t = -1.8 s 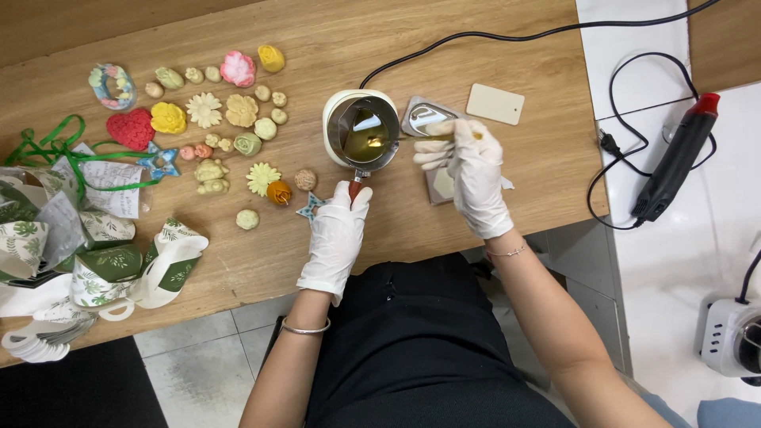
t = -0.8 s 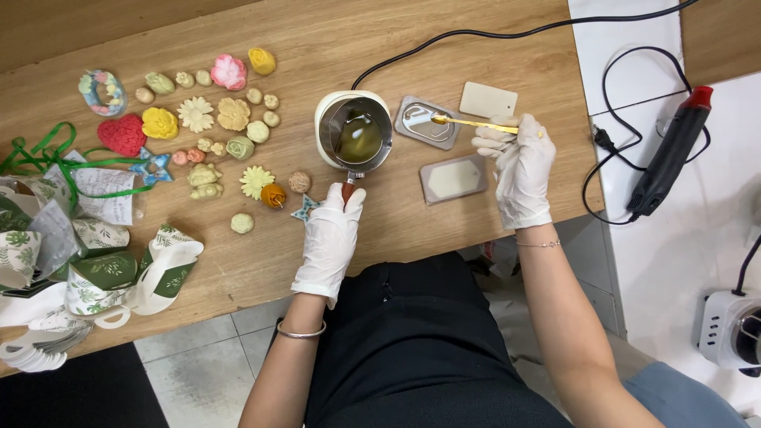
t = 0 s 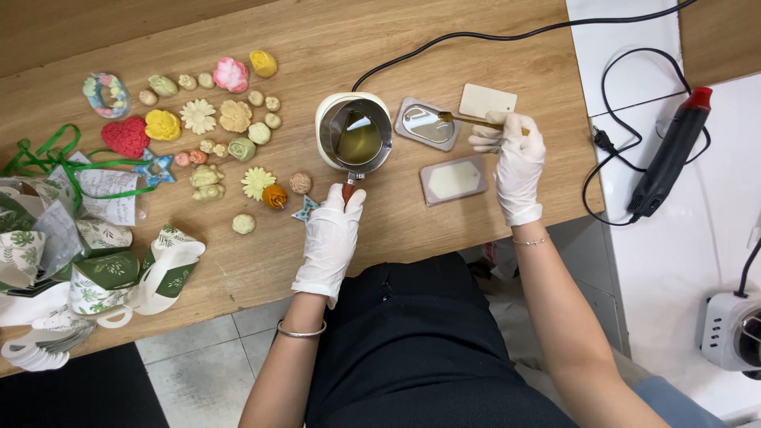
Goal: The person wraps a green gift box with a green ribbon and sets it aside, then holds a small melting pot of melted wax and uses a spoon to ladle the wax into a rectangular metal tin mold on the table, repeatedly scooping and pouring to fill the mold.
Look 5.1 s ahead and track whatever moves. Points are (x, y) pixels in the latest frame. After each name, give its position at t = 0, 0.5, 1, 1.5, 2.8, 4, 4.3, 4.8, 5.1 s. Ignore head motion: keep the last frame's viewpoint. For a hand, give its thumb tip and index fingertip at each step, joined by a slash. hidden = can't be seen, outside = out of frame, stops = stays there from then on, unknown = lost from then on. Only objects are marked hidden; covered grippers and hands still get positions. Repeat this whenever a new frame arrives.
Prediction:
gold long-handled spoon: (480, 122) (407, 143) (427, 138) (478, 133) (407, 147) (490, 132) (479, 120) (477, 123) (404, 155)
right hand: (512, 116)/(494, 119) (439, 128)/(420, 136) (474, 119)/(448, 128) (519, 124)/(498, 129) (443, 133)/(419, 141) (526, 111)/(504, 124) (487, 108)/(480, 109) (496, 117)/(484, 117) (440, 144)/(417, 149)

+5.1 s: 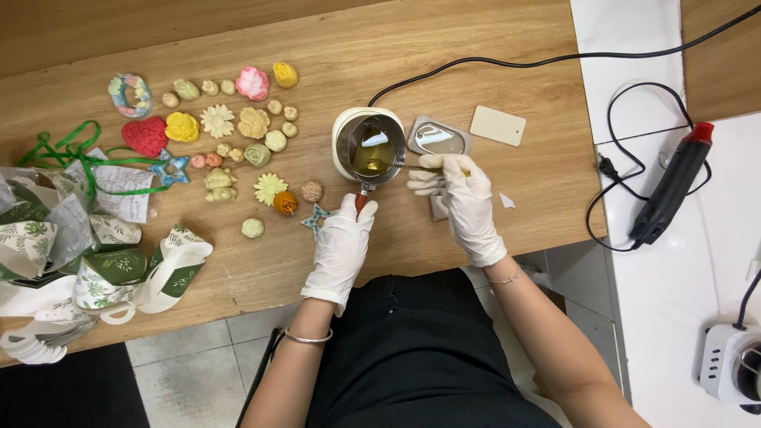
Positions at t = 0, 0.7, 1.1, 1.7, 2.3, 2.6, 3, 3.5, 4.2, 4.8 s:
gold long-handled spoon: (416, 166) (454, 157) (493, 158) (478, 160) (478, 160) (467, 164) (476, 162) (415, 168) (458, 159) (477, 151)
right hand: (452, 158)/(429, 162) (502, 151)/(472, 153) (531, 153)/(511, 154) (487, 161)/(485, 161) (486, 164)/(487, 159) (470, 172)/(473, 165) (486, 168)/(484, 159) (441, 168)/(424, 163) (495, 157)/(467, 154) (504, 153)/(497, 151)

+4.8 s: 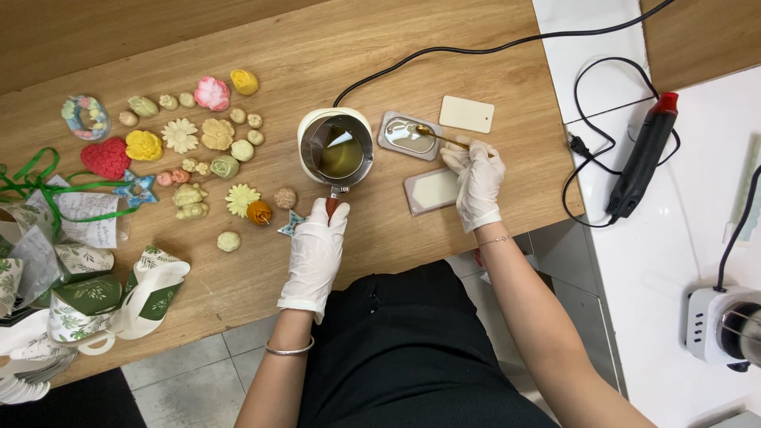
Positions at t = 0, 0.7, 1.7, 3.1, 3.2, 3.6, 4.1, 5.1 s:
gold long-handled spoon: (451, 141) (402, 157) (439, 134) (392, 158) (387, 159) (392, 157) (445, 122) (455, 139)
right hand: (477, 141)/(470, 139) (434, 152)/(414, 149) (475, 128)/(450, 127) (421, 149)/(403, 151) (413, 151)/(397, 154) (423, 146)/(403, 149) (479, 111)/(456, 113) (480, 128)/(466, 133)

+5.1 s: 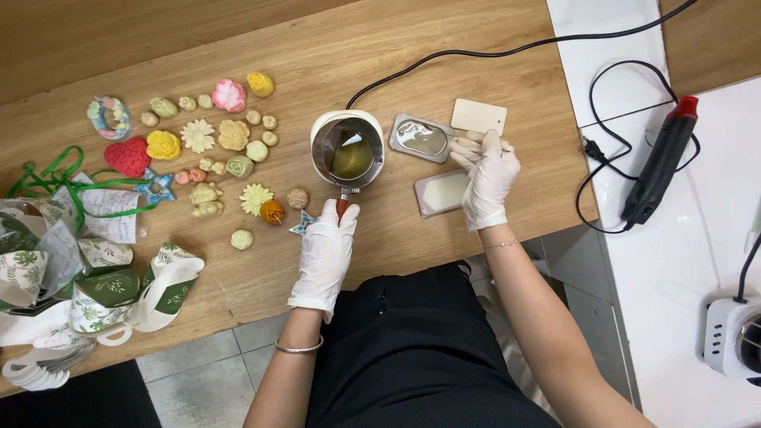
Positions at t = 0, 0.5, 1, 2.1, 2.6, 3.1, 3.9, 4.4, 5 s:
gold long-handled spoon: (468, 141) (401, 160) (419, 155) (469, 143) (432, 152) (402, 165) (444, 133) (442, 127) (410, 159)
right hand: (493, 130)/(480, 135) (427, 150)/(410, 154) (455, 143)/(429, 147) (500, 140)/(491, 143) (475, 143)/(447, 144) (437, 152)/(414, 156) (474, 118)/(451, 124) (472, 112)/(451, 122) (445, 146)/(425, 151)

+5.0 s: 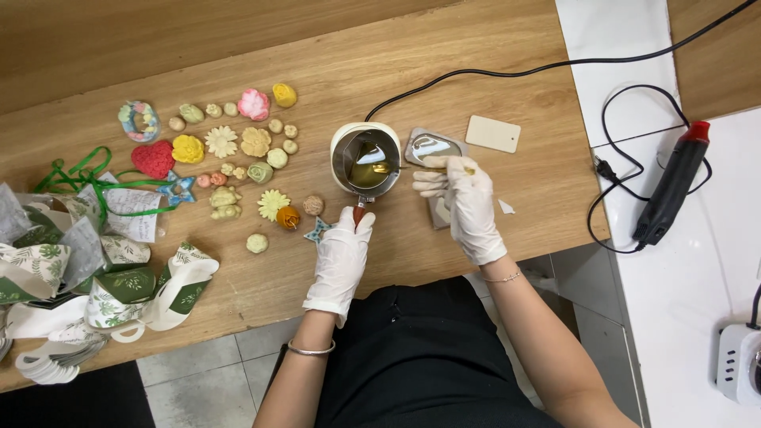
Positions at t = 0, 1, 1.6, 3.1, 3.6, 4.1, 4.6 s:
gold long-handled spoon: (422, 169) (471, 154) (481, 159) (465, 154) (448, 155) (464, 159) (460, 159)
right hand: (456, 157)/(436, 162) (508, 148)/(486, 149) (512, 155)/(496, 157) (503, 147)/(479, 147) (475, 143)/(455, 150) (483, 148)/(472, 155) (502, 151)/(479, 155)

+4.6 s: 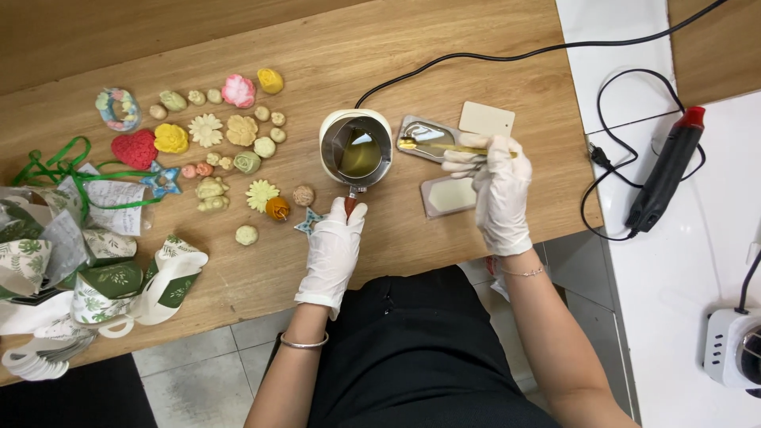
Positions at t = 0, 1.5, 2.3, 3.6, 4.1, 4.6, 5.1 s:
gold long-handled spoon: (455, 147) (473, 144) (423, 162) (469, 159) (466, 164) (416, 166) (413, 167)
right hand: (499, 139)/(474, 142) (507, 137)/(491, 142) (465, 154)/(437, 152) (503, 163)/(482, 159) (502, 178)/(479, 168) (452, 158)/(426, 159) (450, 156)/(423, 160)

